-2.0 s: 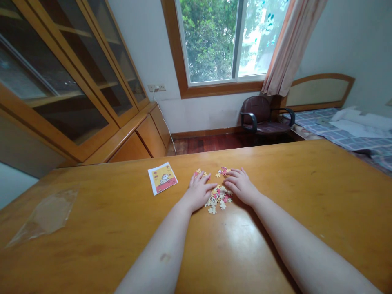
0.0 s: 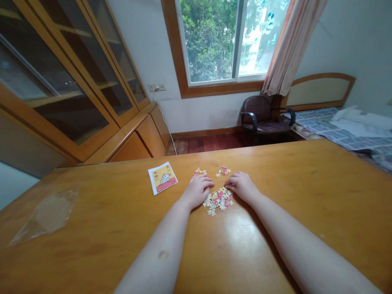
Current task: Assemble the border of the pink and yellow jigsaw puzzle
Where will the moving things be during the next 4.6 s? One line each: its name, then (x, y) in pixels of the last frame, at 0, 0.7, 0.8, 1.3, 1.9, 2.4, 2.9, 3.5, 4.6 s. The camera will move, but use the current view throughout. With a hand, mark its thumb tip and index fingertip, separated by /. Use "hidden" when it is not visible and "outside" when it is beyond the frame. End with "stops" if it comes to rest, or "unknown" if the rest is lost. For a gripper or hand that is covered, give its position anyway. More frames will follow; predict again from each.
pale yellow puzzle piece: hidden hidden hidden hidden hidden hidden (217, 187) (213, 181) (211, 181)
left hand: (208, 188)/(215, 187) (211, 191)/(215, 184) (210, 189)/(213, 184) (209, 189)/(211, 178) (209, 188)/(215, 187) (208, 187)/(213, 185) (213, 192)/(218, 184) (209, 188)/(212, 183) (207, 184)/(211, 182)
right hand: (225, 186)/(225, 186) (229, 178)/(226, 180) (231, 175)/(232, 183) (228, 178)/(227, 181) (225, 188)/(222, 189) (226, 185)/(228, 186) (223, 188)/(220, 186) (229, 184)/(223, 185) (231, 193)/(230, 192)

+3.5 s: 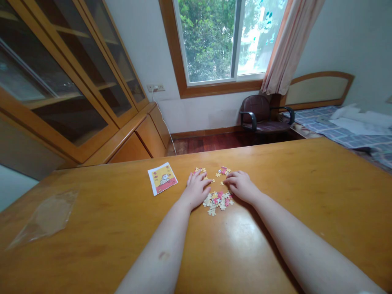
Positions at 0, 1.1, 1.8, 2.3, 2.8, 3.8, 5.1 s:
left hand: (209, 188)/(213, 183) (207, 184)/(211, 182) (209, 188)/(213, 185) (212, 190)/(216, 185) (207, 186)/(210, 181) (208, 185)/(212, 184) (216, 195)/(221, 189)
right hand: (229, 184)/(223, 185) (231, 192)/(230, 192) (226, 186)/(223, 186) (224, 191)/(219, 189) (227, 195)/(224, 192) (224, 195)/(218, 192) (226, 187)/(222, 188)

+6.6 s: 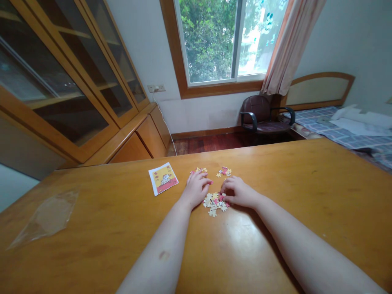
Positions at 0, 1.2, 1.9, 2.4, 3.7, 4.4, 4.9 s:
pink puzzle piece: (224, 196) (222, 189) (217, 184) (212, 180) (212, 180) hidden hidden
left hand: (208, 185)/(212, 183) (216, 196)/(221, 189) (213, 190)/(217, 186) (208, 189)/(216, 190) (206, 188)/(214, 189) (208, 189)/(216, 187) (214, 194)/(219, 188)
right hand: (222, 199)/(223, 196) (224, 189)/(227, 189) (229, 190)/(223, 190) (223, 197)/(223, 196) (229, 192)/(224, 190) (226, 186)/(228, 192) (230, 205)/(225, 199)

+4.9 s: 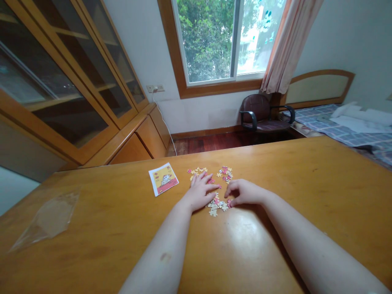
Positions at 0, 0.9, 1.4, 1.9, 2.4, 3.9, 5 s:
pink puzzle piece: (230, 203) (227, 195) (228, 187) (229, 186) (229, 186) hidden hidden
left hand: (214, 194)/(220, 187) (210, 188)/(215, 185) stops
right hand: (230, 205)/(226, 198) (227, 196)/(230, 194) (227, 187)/(229, 187) (232, 181)/(230, 182) (235, 175)/(233, 175) (225, 191)/(224, 193) (224, 190)/(223, 188)

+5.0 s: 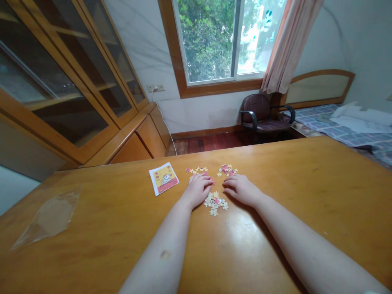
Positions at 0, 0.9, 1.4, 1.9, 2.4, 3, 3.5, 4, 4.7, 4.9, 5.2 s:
left hand: (210, 186)/(215, 184) (209, 185)/(215, 185) (207, 189)/(214, 187) (210, 189)/(215, 189) (214, 196)/(215, 194) (213, 194)/(215, 192) (207, 187)/(210, 188) (216, 193)/(218, 191) (214, 187)/(215, 188) stops
right hand: (224, 190)/(223, 187) (220, 204)/(214, 202) (225, 190)/(222, 190) (220, 199)/(214, 194) (221, 195)/(218, 195) (221, 193)/(218, 194) (221, 194)/(218, 193) (222, 190)/(221, 193) (222, 191)/(219, 190) (221, 193)/(215, 192) (226, 184)/(223, 184)

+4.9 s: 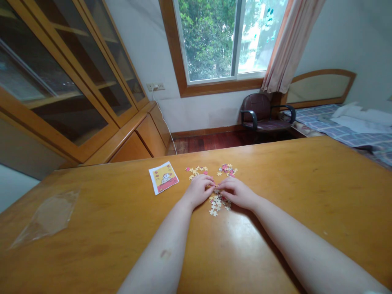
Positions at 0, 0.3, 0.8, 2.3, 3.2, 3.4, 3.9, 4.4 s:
yellow puzzle piece: hidden hidden hidden hidden hidden (220, 193) (220, 193) (218, 185)
right hand: (221, 193)/(215, 192) (225, 183)/(223, 184) (226, 183)/(224, 180) (229, 180)/(229, 180) (227, 190)/(227, 191) (227, 187)/(228, 189) (226, 187)/(227, 189) (224, 191)/(220, 189)

